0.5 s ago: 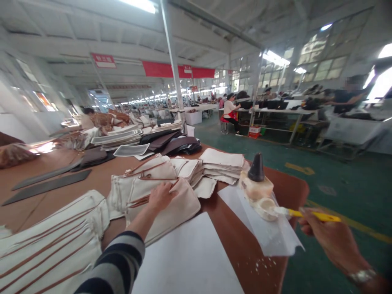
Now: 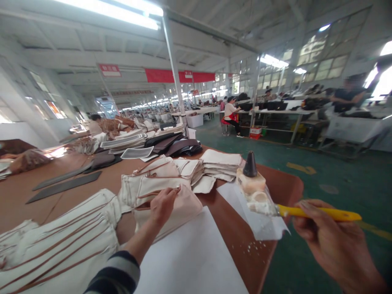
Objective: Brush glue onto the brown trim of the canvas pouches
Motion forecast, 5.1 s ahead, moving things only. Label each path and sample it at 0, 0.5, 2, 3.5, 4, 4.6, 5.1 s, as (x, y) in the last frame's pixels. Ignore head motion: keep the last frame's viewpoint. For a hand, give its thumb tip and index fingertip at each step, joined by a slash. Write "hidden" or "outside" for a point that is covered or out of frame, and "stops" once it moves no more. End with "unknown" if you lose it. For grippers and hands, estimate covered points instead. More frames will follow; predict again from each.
yellow-handled glue brush: (303, 212) (316, 236) outside hidden (301, 267) (213, 274) (232, 270)
canvas pouch with brown trim: (170, 212) (174, 231) outside outside outside outside outside
left hand: (176, 194)/(179, 192) (184, 220)/(183, 222) outside (68, 252)/(146, 210) outside outside outside
right hand: (297, 202)/(299, 208) (320, 221)/(318, 230) outside unknown

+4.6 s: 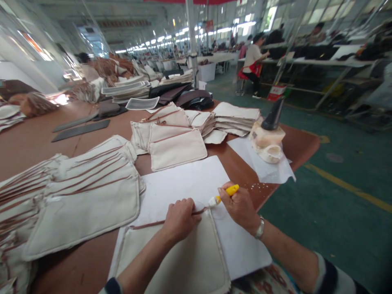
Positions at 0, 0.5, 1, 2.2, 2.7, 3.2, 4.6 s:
yellow-handled glue brush: (223, 196) (243, 193) (267, 206) hidden hidden (303, 162) hidden
canvas pouch with brown trim: (173, 257) (172, 255) (173, 264) (83, 241) (97, 218) (107, 202) (107, 202)
canvas pouch with brown trim: (178, 150) (178, 150) (178, 150) (178, 150) (180, 148) (184, 144) (203, 226)
left hand: (196, 216)/(193, 212) (195, 220)/(195, 222) (200, 239)/(205, 238) (106, 187)/(112, 181) (186, 134)/(183, 131) (197, 139)/(193, 143) (233, 237)/(228, 231)
right hand: (219, 188)/(221, 197) (241, 182)/(240, 192) (257, 193)/(254, 203) unknown

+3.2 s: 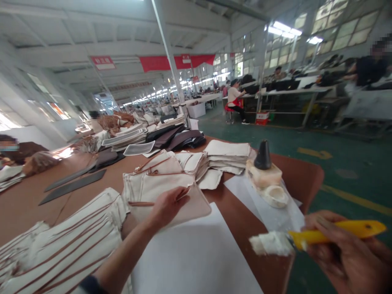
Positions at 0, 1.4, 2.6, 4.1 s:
yellow-handled glue brush: (315, 237) hidden hidden (295, 279)
canvas pouch with brown trim: (173, 206) outside outside outside
left hand: (187, 196)/(183, 200) outside (120, 281)/(120, 264) (222, 273)/(221, 277)

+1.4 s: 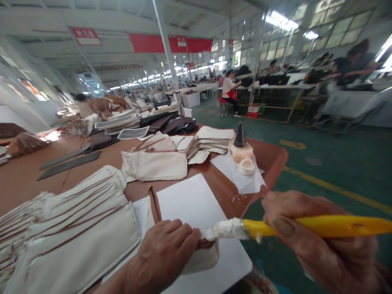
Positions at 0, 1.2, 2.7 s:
yellow-handled glue brush: (294, 228) (328, 189) (239, 191)
canvas pouch with brown trim: (184, 241) (182, 248) (191, 246)
left hand: (201, 242)/(199, 239) (135, 201)/(133, 198) (202, 209)/(201, 211)
right hand: (262, 213)/(267, 230) (330, 173)/(325, 182) (233, 192)/(231, 193)

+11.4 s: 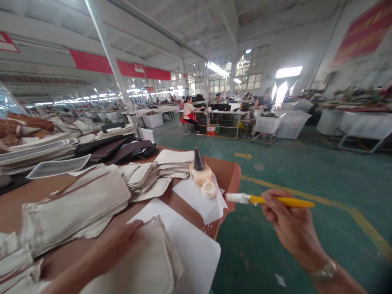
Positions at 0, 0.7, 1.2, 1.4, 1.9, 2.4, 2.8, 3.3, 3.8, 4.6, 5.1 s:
yellow-handled glue brush: (268, 201) (216, 194) (228, 193) (232, 205) (195, 254) (225, 264) outside (235, 268) (248, 236) (164, 254) (160, 279)
right hand: (262, 194)/(260, 198) (213, 194)/(213, 195) (225, 185)/(228, 191) (227, 198)/(230, 204) (190, 244)/(195, 258) (207, 255)/(209, 267) outside unknown

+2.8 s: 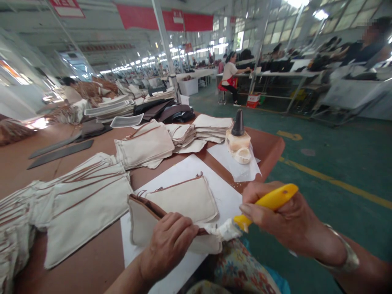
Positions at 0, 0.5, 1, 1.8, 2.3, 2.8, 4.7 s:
yellow-handled glue brush: (256, 212) (277, 195) (298, 178) (210, 178) (211, 185) (244, 183) (262, 180)
canvas pouch with brown trim: (171, 229) (192, 211) (153, 248) (177, 239) (185, 246) (158, 270) (82, 224)
left hand: (196, 230)/(197, 232) (191, 186)/(181, 184) (116, 216)/(122, 207) (177, 207)/(175, 208) (188, 220)/(185, 222) (183, 252)/(195, 237) (189, 181)/(186, 175)

